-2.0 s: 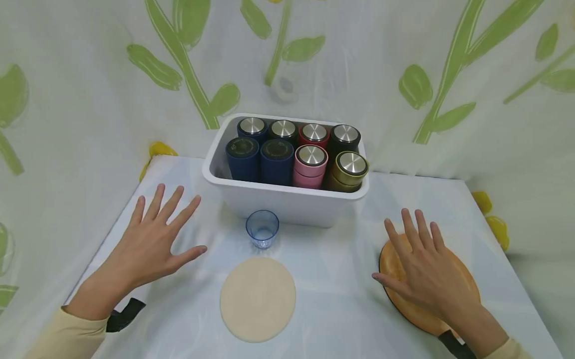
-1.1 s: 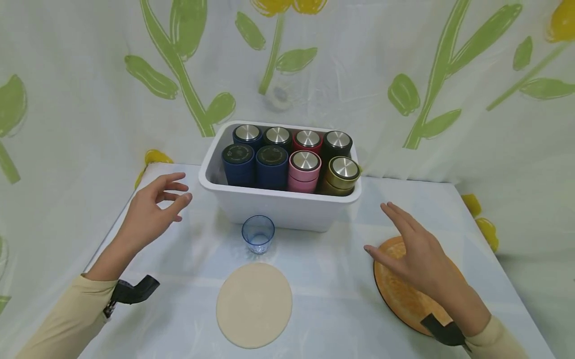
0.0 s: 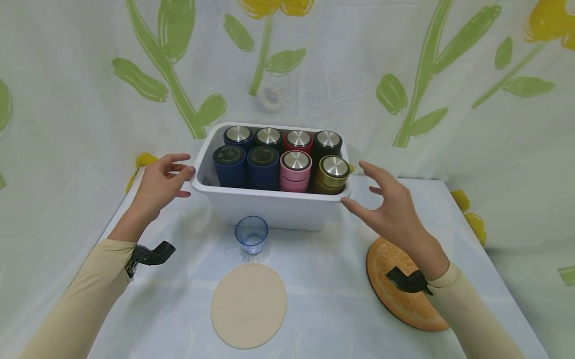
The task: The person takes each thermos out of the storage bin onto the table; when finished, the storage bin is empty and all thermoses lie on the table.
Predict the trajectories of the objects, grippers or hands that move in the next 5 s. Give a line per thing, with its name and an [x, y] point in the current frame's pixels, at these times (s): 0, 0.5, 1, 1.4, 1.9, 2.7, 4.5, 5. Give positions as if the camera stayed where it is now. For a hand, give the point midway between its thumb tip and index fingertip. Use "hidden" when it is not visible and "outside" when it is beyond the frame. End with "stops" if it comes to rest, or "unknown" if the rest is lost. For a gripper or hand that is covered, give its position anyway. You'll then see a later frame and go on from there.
gold thermos: [331, 177] [331, 177] [331, 177] [330, 176] [330, 175] [335, 165] hidden [401, 124]
left hand: [187, 161] [196, 154] [199, 151] stops
right hand: [352, 184] [339, 173] [328, 170] [325, 169] [323, 168] [331, 149] unknown

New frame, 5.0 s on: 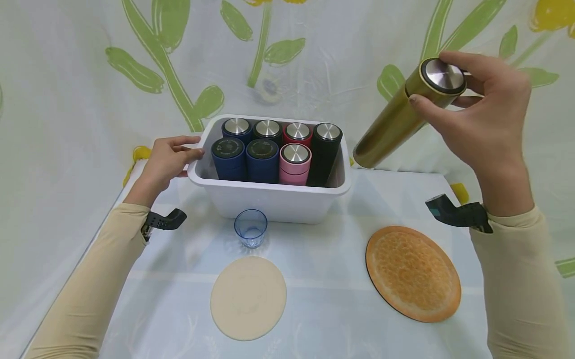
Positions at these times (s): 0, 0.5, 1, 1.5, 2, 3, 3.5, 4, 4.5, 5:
gold thermos: [404, 116] [386, 131] [371, 139] [362, 146] [360, 147] [362, 148] [371, 132] stops
right hand: [426, 78] [396, 96] [378, 109] [365, 121] [360, 126] [360, 124] [361, 119] [352, 114] [336, 120] [320, 131]

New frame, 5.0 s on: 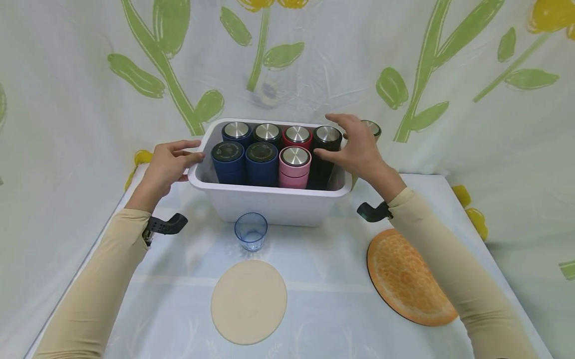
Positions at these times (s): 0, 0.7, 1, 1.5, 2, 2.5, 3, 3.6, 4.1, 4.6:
black thermos: [323, 159] [321, 159] [322, 159] [323, 160] [324, 161] [326, 159] [329, 157] [333, 152] [334, 150] [337, 147]
right hand: [320, 134] [314, 138] [315, 138] [315, 139] [316, 140] [320, 137] [325, 133] [330, 126] [332, 122] [334, 120]

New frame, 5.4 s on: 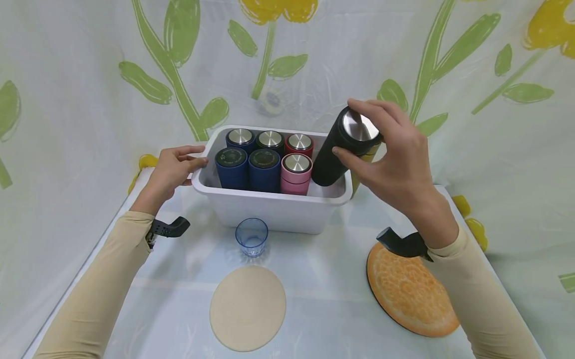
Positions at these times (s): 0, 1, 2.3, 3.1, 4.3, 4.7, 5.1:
black thermos: [344, 147] [369, 142] [410, 148] [432, 150] [420, 156] [410, 159] [404, 163]
right hand: [342, 126] [374, 126] [424, 128] [447, 129] [432, 133] [420, 136] [412, 139]

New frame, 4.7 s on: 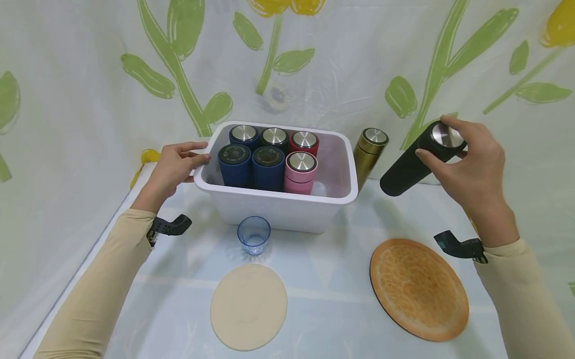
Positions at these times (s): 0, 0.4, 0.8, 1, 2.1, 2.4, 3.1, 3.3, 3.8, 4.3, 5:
black thermos: [420, 160] [413, 162] [409, 164] [406, 166] [394, 167] [392, 166] [403, 169] stops
right hand: [431, 136] [422, 139] [416, 138] [413, 139] [406, 139] [406, 137] [414, 130] [419, 128] [427, 126] [420, 130] [396, 141]

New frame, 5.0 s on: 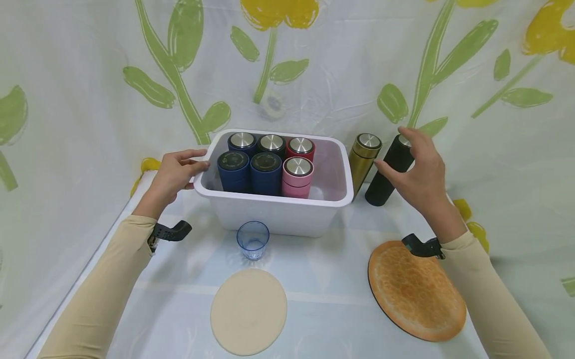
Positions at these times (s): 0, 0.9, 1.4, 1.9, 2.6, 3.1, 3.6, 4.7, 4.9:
right hand: [388, 144] [351, 162] [334, 168] [323, 173] [300, 175] [294, 173] [294, 175] [295, 178] [298, 178]

